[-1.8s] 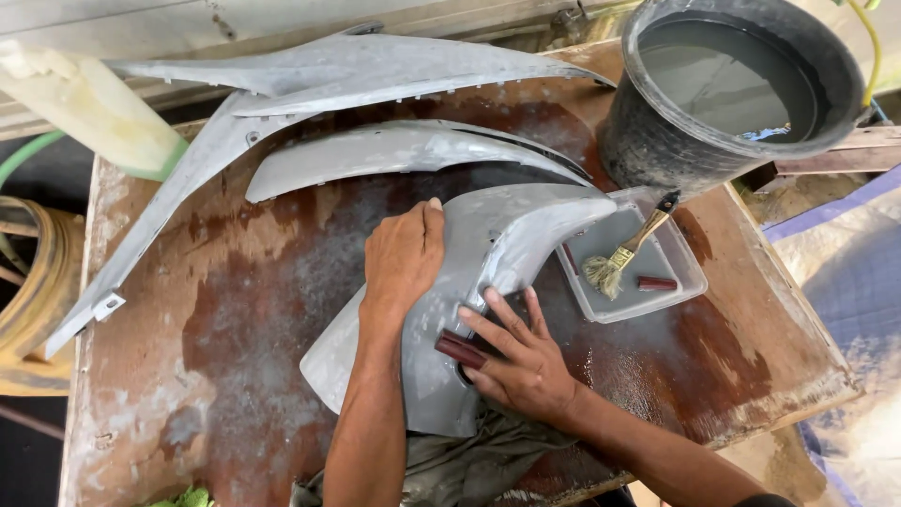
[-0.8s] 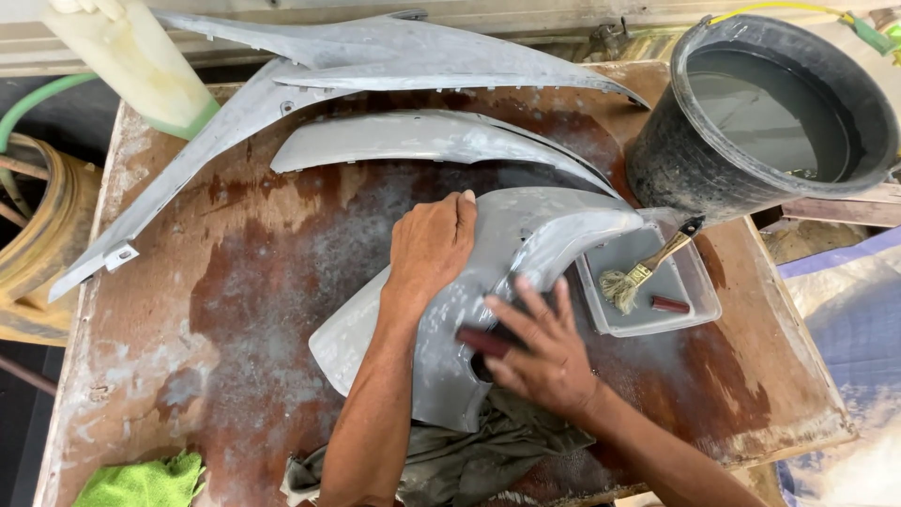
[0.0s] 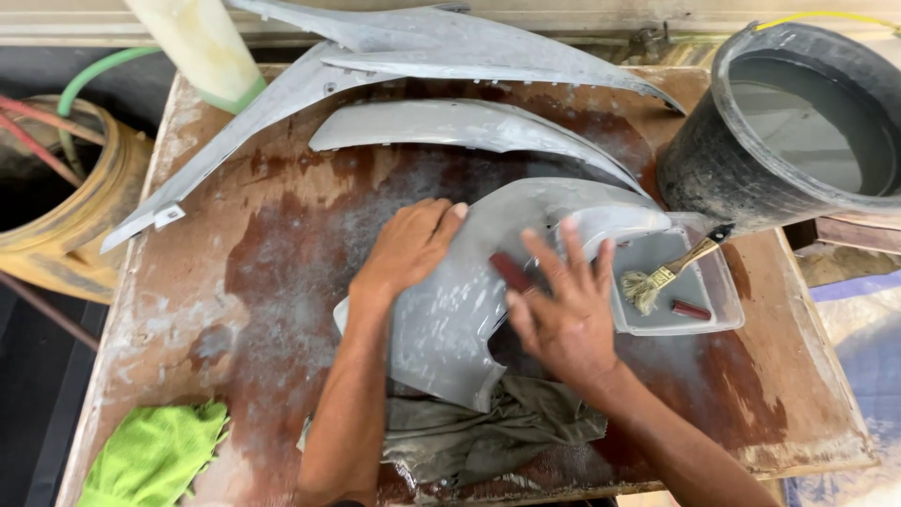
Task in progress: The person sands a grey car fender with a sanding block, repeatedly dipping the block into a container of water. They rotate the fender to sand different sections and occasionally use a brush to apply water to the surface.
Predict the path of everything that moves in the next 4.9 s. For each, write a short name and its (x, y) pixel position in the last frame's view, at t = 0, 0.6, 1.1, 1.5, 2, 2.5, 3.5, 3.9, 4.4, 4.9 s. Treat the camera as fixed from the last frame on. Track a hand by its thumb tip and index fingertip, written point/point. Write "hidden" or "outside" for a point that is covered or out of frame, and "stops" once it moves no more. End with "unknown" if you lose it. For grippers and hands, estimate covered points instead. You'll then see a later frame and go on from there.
grey car fender: (472, 275) (490, 246) (496, 241) (461, 261) (456, 263) (461, 261) (478, 253) (482, 248) (454, 262) (460, 260)
dark red sanding block: (512, 275) (436, 303) (414, 279) (465, 220) (449, 222) (423, 245) (359, 311) (410, 279) (454, 244) (474, 236)
left hand: (458, 209)/(450, 233) (326, 238)/(387, 253) (290, 240)/(374, 241) stops
right hand: (508, 289)/(517, 292) (439, 320)/(440, 315) (414, 295)/(417, 294) (460, 242)/(471, 249) (449, 245)/(460, 250) (420, 266)/(429, 270) (366, 331)/(363, 318) (417, 297)/(417, 296) (447, 266)/(457, 278) (474, 261)/(481, 267)

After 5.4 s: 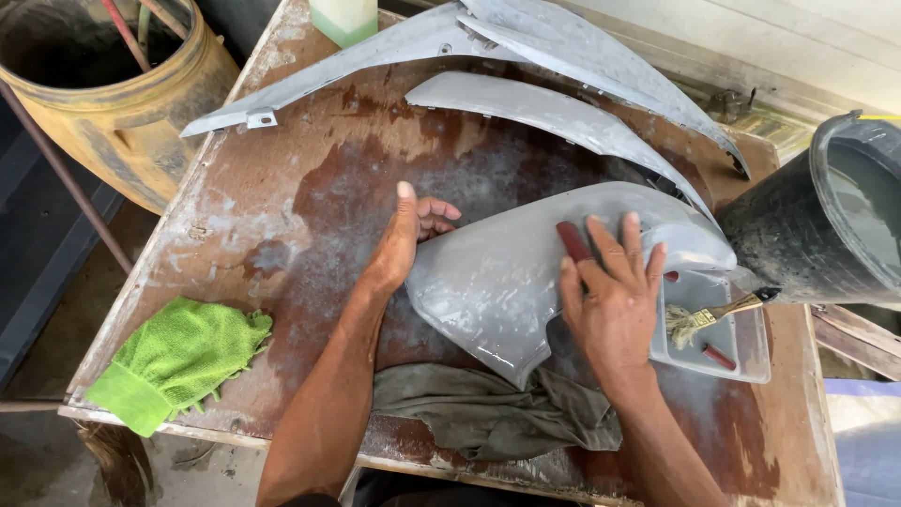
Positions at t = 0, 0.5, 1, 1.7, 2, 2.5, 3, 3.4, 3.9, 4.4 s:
grey car fender: (539, 256) (539, 254) (534, 253) (544, 252) (546, 253) (550, 254) (534, 251) (535, 242) (538, 238) (540, 234)
dark red sanding block: (573, 242) (569, 244) (559, 259) (553, 286) (549, 288) (485, 340) (482, 307) (496, 291) (515, 271) (518, 262)
left hand: (397, 188)/(457, 215) (457, 228)/(455, 232) (463, 234)/(455, 227) (464, 237)/(457, 231) (464, 239)/(458, 233) (472, 247)/(472, 224) (476, 244)/(483, 206) (478, 245)/(486, 209) (476, 243)/(487, 213) (467, 242)/(482, 210)
right hand: (569, 264)/(573, 272) (562, 263)/(570, 275) (553, 275)/(562, 286) (550, 303)/(557, 314) (548, 297)/(557, 311) (488, 356)/(492, 354) (488, 319)/(485, 316) (501, 314)/(491, 305) (517, 286)/(512, 289) (514, 280)/(512, 280)

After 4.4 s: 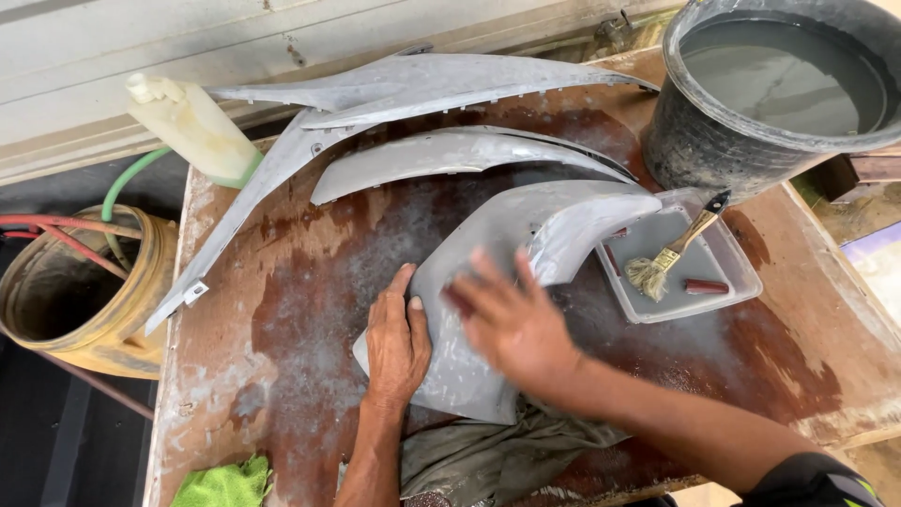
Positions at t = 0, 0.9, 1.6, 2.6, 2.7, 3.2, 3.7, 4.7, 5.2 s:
grey car fender: (472, 261) (473, 289) (466, 289) (447, 292) (476, 276) (473, 273) (449, 291) (442, 297) (463, 292)
dark red sanding block: (459, 299) (512, 211) (436, 260) (447, 241) (411, 284) (418, 278) (438, 246) (451, 225) (494, 197)
left hand: (413, 302)/(410, 268) (398, 317)/(406, 268) (398, 324)/(403, 269) (393, 321)/(373, 264) (391, 327)/(374, 265) (385, 324)/(367, 264) (349, 317)/(324, 279) (336, 319)/(318, 282) (342, 316)/(324, 278)
right hand: (461, 318)/(465, 314) (511, 228)/(523, 235) (434, 278)/(442, 280) (449, 261)/(459, 269) (417, 302)/(421, 299) (421, 294)/(423, 295) (439, 267)/(448, 273) (455, 247)/(466, 250) (496, 215)/(513, 229)

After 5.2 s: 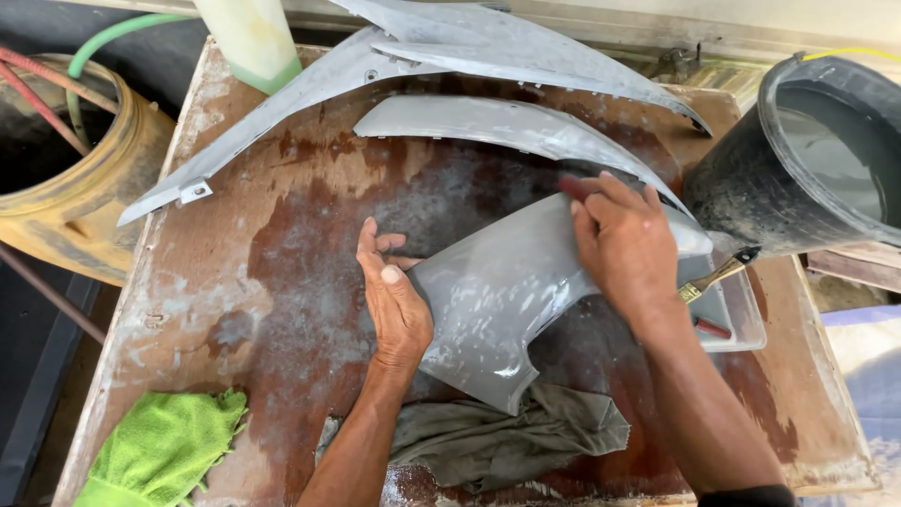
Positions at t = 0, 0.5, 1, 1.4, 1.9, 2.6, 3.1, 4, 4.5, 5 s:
dark red sanding block: (573, 187) (604, 181) (680, 189) (630, 185) (649, 202) (704, 222) (687, 209) (585, 279) (603, 262) (621, 264)
left hand: (385, 265)/(370, 218) (510, 254)/(509, 222) (551, 214)/(540, 195) (557, 211)/(541, 198) (555, 210)/(541, 199) (557, 210)/(543, 198) (552, 208)/(542, 195) (554, 208)/(541, 195) (555, 211)/(542, 198) (558, 211)/(548, 192)
right hand: (570, 206)/(581, 225) (596, 201)/(604, 213) (675, 205)/(677, 221) (624, 203)/(621, 214) (642, 221)/(639, 231) (696, 236)/(690, 255) (674, 221)/(663, 239) (581, 290)/(577, 277) (600, 276)/(595, 267) (619, 283)/(611, 278)

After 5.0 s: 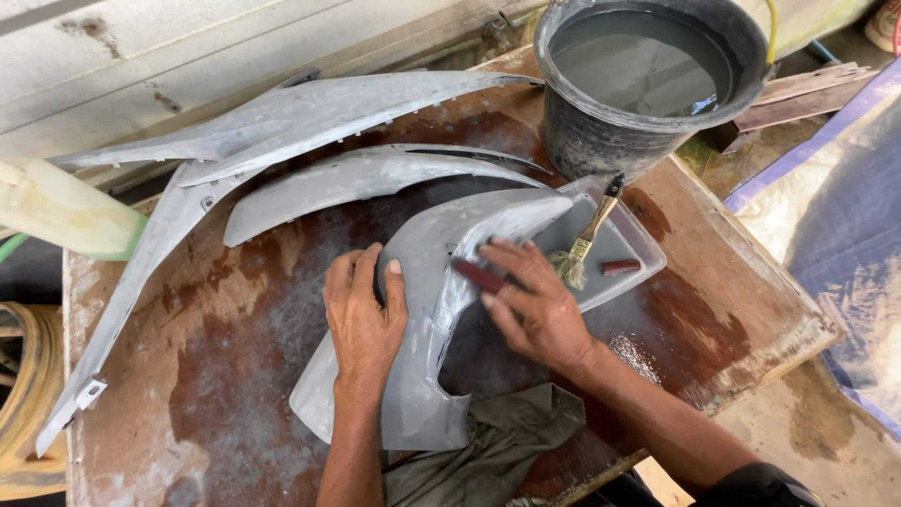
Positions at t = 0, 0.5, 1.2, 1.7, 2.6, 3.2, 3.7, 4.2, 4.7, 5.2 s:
grey car fender: (418, 301) (417, 300) (417, 300) (399, 311) (392, 291) (393, 289) (393, 288) (410, 304) (405, 307) (425, 278)
dark red sanding block: (479, 276) (638, 221) hidden hidden hidden (649, 168) (672, 161) (592, 159) hidden hidden
wooden-handled paintbrush: (584, 241) (584, 241) (635, 199) (477, 182) (594, 147) (614, 192) (635, 185) (563, 194) (424, 246) (292, 367)
left hand: (393, 262)/(380, 247) (614, 292)/(607, 262) (615, 254)/(607, 211) (434, 241)/(403, 208) (507, 227)/(469, 180) (497, 208)/(487, 179) (506, 211)/(492, 178) (423, 240)/(410, 209) (321, 335)/(334, 327) (250, 364)/(251, 337)
right hand: (483, 296)/(479, 290) (632, 227)/(643, 240) (633, 204)/(634, 206) (487, 144)/(486, 145) (596, 122)/(605, 134) (631, 171)/(629, 185) (661, 164)/(657, 173) (571, 166)/(576, 172) (420, 210)/(435, 213) (274, 361)/(294, 353)

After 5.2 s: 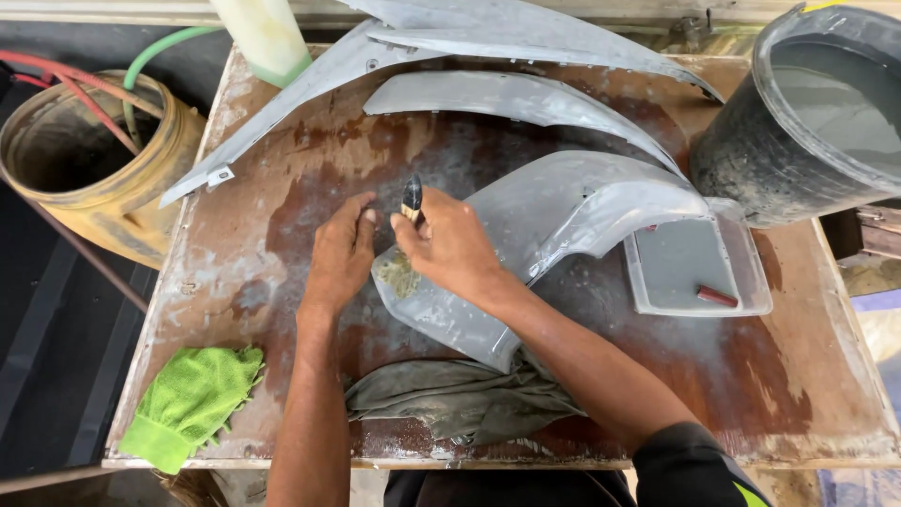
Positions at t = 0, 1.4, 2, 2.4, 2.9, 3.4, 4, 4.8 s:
grey car fender: (514, 232) (489, 238) (486, 234) (496, 244) (505, 248) (504, 247) (504, 245) (504, 239)
dark red sanding block: hidden hidden (752, 242) (572, 251) (617, 227) (676, 220) (684, 228) (631, 242)
wooden-handled paintbrush: (407, 232) (719, 263) (757, 265) stops
left hand: (368, 215)/(374, 195) (664, 231)/(678, 180) (618, 179)/(622, 143) (584, 159)/(566, 152) (582, 154)/(567, 164) (583, 157)/(567, 162) (586, 155)/(567, 164) (587, 150)/(567, 159)
right hand: (393, 220)/(409, 224) (736, 238)/(745, 275) (746, 245)/(740, 271) (561, 286)/(568, 245) (592, 261)/(611, 219) (633, 243)/(669, 215) (638, 238)/(655, 238) (595, 254)/(596, 251)

